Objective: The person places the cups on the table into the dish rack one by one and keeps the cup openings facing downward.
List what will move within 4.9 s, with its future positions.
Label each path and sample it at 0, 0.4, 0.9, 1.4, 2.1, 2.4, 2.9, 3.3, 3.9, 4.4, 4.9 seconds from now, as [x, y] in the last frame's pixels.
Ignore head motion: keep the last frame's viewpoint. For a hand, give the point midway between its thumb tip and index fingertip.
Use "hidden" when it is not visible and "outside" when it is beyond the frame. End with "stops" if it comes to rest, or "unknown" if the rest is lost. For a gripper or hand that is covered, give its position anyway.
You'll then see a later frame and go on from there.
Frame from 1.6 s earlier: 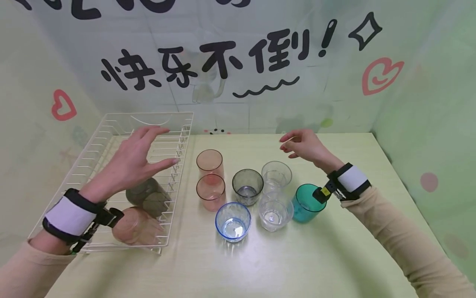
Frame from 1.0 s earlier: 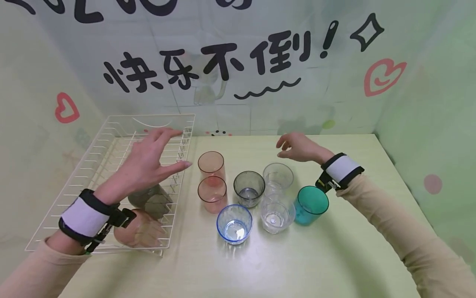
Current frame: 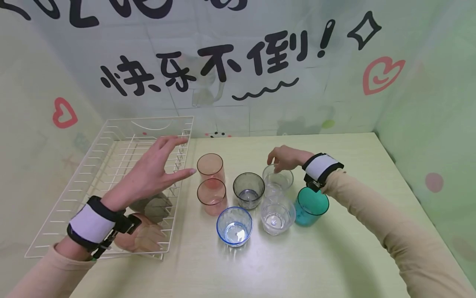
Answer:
clear faceted cup: [277, 182] [277, 182] [278, 182] [278, 181] [279, 178] [281, 171] [278, 146] [264, 139] [234, 143] [223, 148] [221, 149]
left hand: [189, 155] [189, 156] [186, 157] [184, 157] [186, 160] [186, 159] [187, 159] [192, 157] [204, 147] [216, 149] [220, 150]
right hand: [267, 167] [268, 170] [271, 171] [271, 171] [275, 167] [279, 159] [281, 139] [268, 133] [241, 137] [230, 143] [226, 145]

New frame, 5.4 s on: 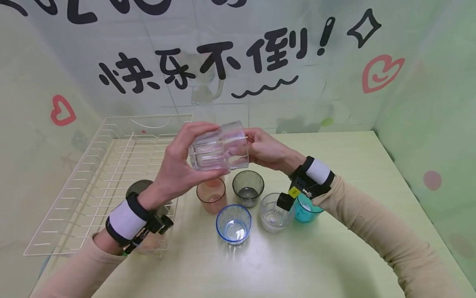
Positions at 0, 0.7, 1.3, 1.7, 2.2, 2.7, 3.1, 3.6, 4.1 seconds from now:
clear faceted cup: [219, 148] [218, 153] [187, 147] [155, 148] [109, 152] [81, 181] [81, 200] [91, 220] [93, 229]
left hand: [219, 150] [218, 154] [190, 149] [159, 150] [114, 152] [88, 180] [88, 198] [91, 214] [89, 222]
right hand: [224, 144] [224, 149] [231, 147] [233, 146] [235, 144] [237, 144] [238, 145] stops

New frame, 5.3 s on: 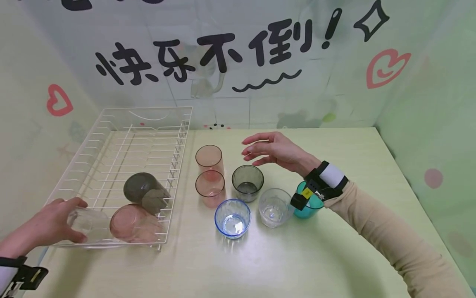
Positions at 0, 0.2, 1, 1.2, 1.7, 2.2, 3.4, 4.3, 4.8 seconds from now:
clear faceted cup: [89, 225] [90, 226] [92, 227] [92, 227] [69, 228] stops
left hand: [88, 219] [90, 219] [91, 214] [90, 214] [83, 204] [82, 185] [161, 153] [190, 164] [194, 168]
right hand: [243, 146] [243, 147] [244, 147] [245, 147] [246, 146] [247, 143] [243, 149] [238, 162] [241, 170]

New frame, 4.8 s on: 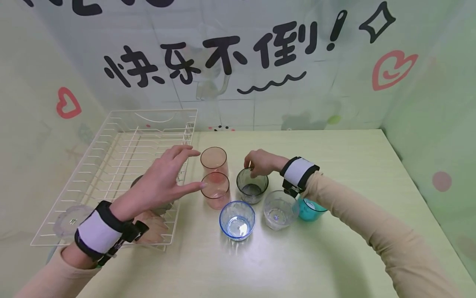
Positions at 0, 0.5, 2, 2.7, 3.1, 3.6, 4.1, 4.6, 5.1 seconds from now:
smoky gray faceted cup: [252, 185] [253, 186] [253, 184] [249, 167] [246, 156] [232, 150] [224, 152] [222, 155] [220, 157]
right hand: [245, 171] [247, 173] [248, 171] [248, 157] [245, 147] [235, 143] [228, 148] [224, 152] [219, 153]

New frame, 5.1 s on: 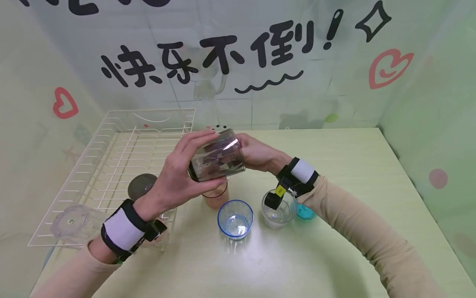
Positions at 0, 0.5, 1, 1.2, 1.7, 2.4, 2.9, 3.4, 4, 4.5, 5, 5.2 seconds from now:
smoky gray faceted cup: [216, 156] [214, 158] [214, 159] [211, 159] [188, 158] [121, 151] [97, 157] [90, 174] [96, 184] [98, 187] [102, 192] [103, 193]
left hand: [218, 160] [216, 162] [215, 164] [213, 163] [191, 160] [124, 152] [100, 160] [96, 174] [99, 181] [100, 184] [103, 189] [104, 190]
right hand: [216, 152] [214, 153] [213, 154] [214, 157] [215, 158] [216, 158] [217, 159] [220, 157] [225, 157] [226, 157] stops

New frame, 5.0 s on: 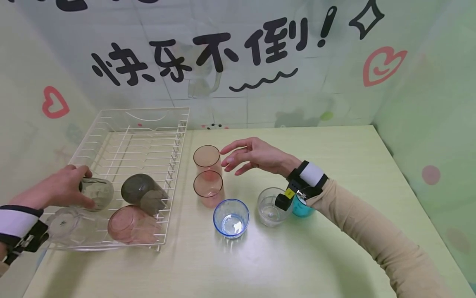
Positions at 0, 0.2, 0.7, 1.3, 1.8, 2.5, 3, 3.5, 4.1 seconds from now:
left hand: [96, 190] [97, 191] [97, 192] [99, 191] [101, 190] [100, 187] [100, 186] [97, 182] [87, 171]

